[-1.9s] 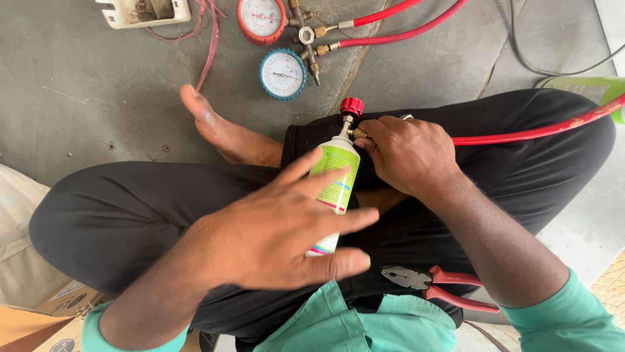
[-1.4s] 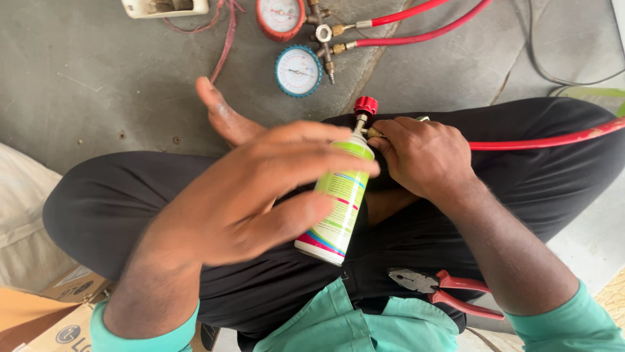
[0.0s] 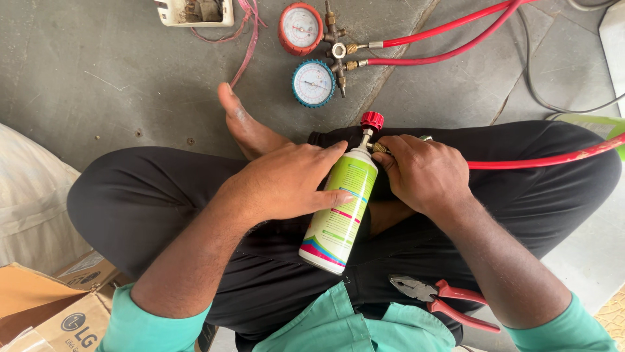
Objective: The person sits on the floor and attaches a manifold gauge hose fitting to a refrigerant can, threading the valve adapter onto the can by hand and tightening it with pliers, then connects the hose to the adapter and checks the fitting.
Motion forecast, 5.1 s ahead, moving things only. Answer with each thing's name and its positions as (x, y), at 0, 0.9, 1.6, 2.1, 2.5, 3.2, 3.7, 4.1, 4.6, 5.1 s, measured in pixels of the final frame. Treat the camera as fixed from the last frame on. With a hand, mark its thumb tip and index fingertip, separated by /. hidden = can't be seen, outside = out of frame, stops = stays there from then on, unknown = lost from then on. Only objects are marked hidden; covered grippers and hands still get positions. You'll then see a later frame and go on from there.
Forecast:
green and white refrigerant can: (340, 210) (314, 240) (331, 206) stops
valve adapter with red knob: (370, 127) (345, 156) (371, 142) stops
manifold gauge set with red and blue dials: (322, 55) (322, 55) (321, 55) (324, 55) (327, 57) (323, 93) (328, 95) (328, 97) (337, 92) (340, 71)
red-handled pliers: (436, 296) (436, 296) (436, 296) (434, 291) (424, 249) (385, 193) (389, 190) (399, 185) (387, 194) (393, 173)
red hose with brass fittings: (601, 149) (582, 175) outside stops
left hand: (347, 200)/(341, 143) (321, 142)/(308, 131) (324, 85)/(294, 46) (336, 53)/(316, 52) (336, 64)/(335, 52) (323, 133)/(325, 99) (322, 141)/(324, 102) (330, 144)/(326, 102) (323, 141)/(329, 96) (331, 114)/(336, 67)
right hand: (379, 154)/(384, 145) (363, 190)/(362, 171) (410, 262)/(413, 232) (452, 329)/(448, 295) (433, 303)/(399, 253) (384, 248)/(365, 200) (383, 247)/(364, 203) (388, 232)/(390, 191) (379, 261)/(360, 198) (376, 239)/(355, 180)

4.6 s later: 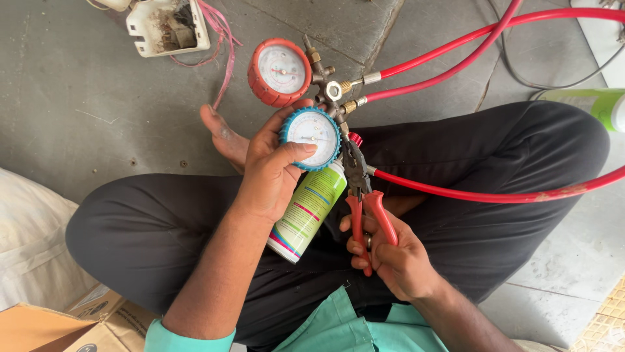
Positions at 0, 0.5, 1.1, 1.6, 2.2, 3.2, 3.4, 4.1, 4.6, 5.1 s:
green and white refrigerant can: (307, 211) (307, 211) (307, 211) (306, 238) (321, 295) (369, 291) (400, 116) hidden hidden hidden
valve adapter with red knob: (354, 141) (354, 141) (354, 141) (353, 153) (383, 166) (376, 177) (375, 180) (395, 242) (349, 202) (327, 205)
manifold gauge set with red and blue dials: (311, 101) (312, 80) (293, 64) stops
red-handled pliers: (362, 196) (358, 174) (435, 278) (431, 295) stops
red hose with brass fittings: (615, 176) (615, 176) (615, 176) outside outside outside outside outside outside (624, 49)
left hand: (306, 149)/(308, 104) (312, 121)/(312, 75) (305, 83)/(271, 57) (334, 186)/(316, 150) (341, 166)/(339, 130) (358, 166)/(357, 183) (345, 175)/(359, 199) (389, 215)/(387, 167) (358, 191)/(355, 146) (356, 188)/(353, 141)
right hand: (378, 259)/(352, 199) (372, 238)/(346, 182) (448, 280)/(448, 265) (391, 203)/(394, 190) (380, 181)/(373, 186) (374, 201)/(370, 193) (397, 169)/(390, 161) (400, 204)/(397, 175) (376, 193)/(381, 156) (370, 186)/(383, 151)

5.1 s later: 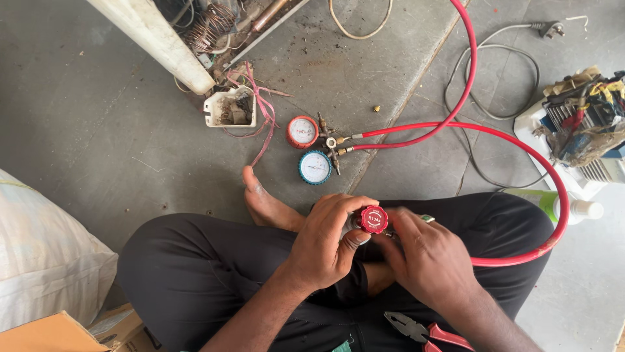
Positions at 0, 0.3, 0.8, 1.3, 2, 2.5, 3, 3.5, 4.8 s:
green and white refrigerant can: (353, 230) (355, 231) (346, 224) (346, 221) (358, 225) (349, 192) (136, 240) (296, 256) (306, 276)
valve adapter with red knob: (372, 220) (374, 222) (362, 212) (362, 209) (395, 226) (424, 235) (282, 202) (393, 288) (384, 315)
left hand: (372, 233)/(371, 199) (372, 232)/(370, 200) (361, 225)/(362, 195) (358, 219)/(366, 192) (370, 253)/(363, 185) (353, 223)/(326, 171) (220, 271)/(183, 182) (340, 294)/(322, 214) (330, 319)/(322, 214)
right hand: (377, 241)/(388, 213) (375, 240)/(392, 216) (370, 252)/(376, 233) (364, 237)/(373, 219) (380, 238)/(389, 219) (417, 246)/(416, 228) (393, 269)/(395, 225) (378, 303)/(367, 275) (361, 329)/(350, 324)

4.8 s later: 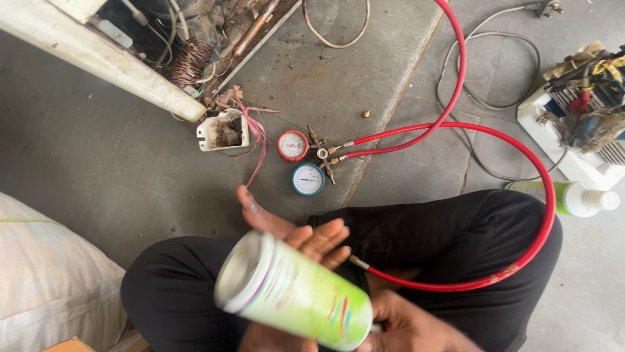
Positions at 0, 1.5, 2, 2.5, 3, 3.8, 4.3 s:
green and white refrigerant can: (295, 291) (308, 272) (301, 268) (305, 275) (302, 270) stops
valve adapter with red knob: (379, 327) (381, 315) (377, 313) (381, 313) (381, 311) (373, 307) (376, 310)
left hand: (308, 336)/(301, 230) (307, 332)/(279, 218) (300, 333)/(262, 213) (282, 334)/(288, 220) (284, 325)/(254, 205) (283, 325)/(257, 204) (289, 315)/(267, 207)
right hand: (358, 341)/(348, 337) (355, 323)/(347, 317) (357, 323)/(356, 326) (356, 324)/(353, 321) (360, 322)/(359, 325) (350, 319)/(348, 315) (350, 320)/(348, 317)

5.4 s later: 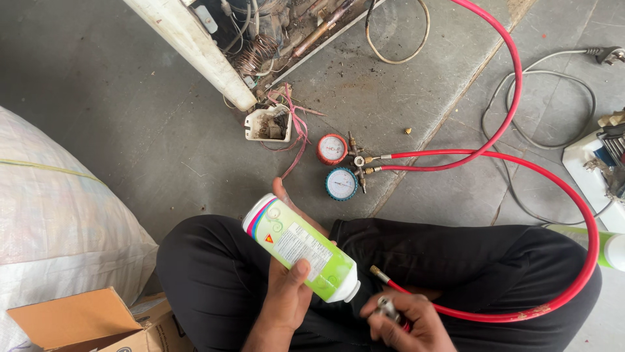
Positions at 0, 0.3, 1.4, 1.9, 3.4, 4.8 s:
green and white refrigerant can: (302, 249) (338, 258) (577, 187) outside outside outside
green and white refrigerant can: (591, 242) (591, 242) (591, 242) (591, 242) hidden (381, 311)
valve adapter with red knob: (391, 312) (418, 307) outside hidden hidden (440, 304)
left hand: (303, 264)/(285, 201) (317, 254)/(338, 241) (396, 303)/(393, 281) (392, 305)/(389, 283) (387, 288)/(388, 268) (379, 343)/(386, 286)
right hand: (375, 319)/(371, 314) (392, 314)/(391, 283) (571, 236)/outside outside unknown

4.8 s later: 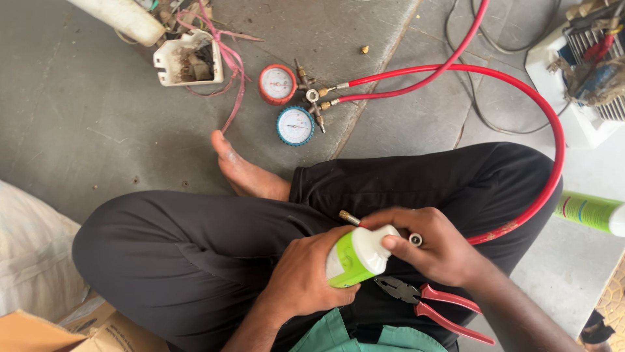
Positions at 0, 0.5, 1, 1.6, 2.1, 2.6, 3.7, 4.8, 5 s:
green and white refrigerant can: (356, 256) (354, 243) (352, 269) (347, 278) (348, 279) (352, 283) (342, 252) (358, 313) (358, 312)
valve adapter with red knob: (415, 241) (416, 213) hidden hidden hidden hidden (398, 238) hidden hidden
left hand: (358, 289)/(359, 231) (367, 276)/(353, 217) (356, 300)/(360, 251) (351, 311)/(359, 264) (353, 309)/(360, 260) (348, 315)/(359, 268) (357, 278)/(347, 223) (363, 332)/(359, 290) (364, 326)/(361, 281)
right hand: (387, 235)/(373, 218) (402, 217)/(395, 214) (359, 234)/(368, 241) (363, 254)/(366, 254) (361, 257)/(368, 259) (369, 263)/(370, 261) (367, 257)/(361, 206) (365, 295)/(374, 290) (363, 294)/(364, 282)

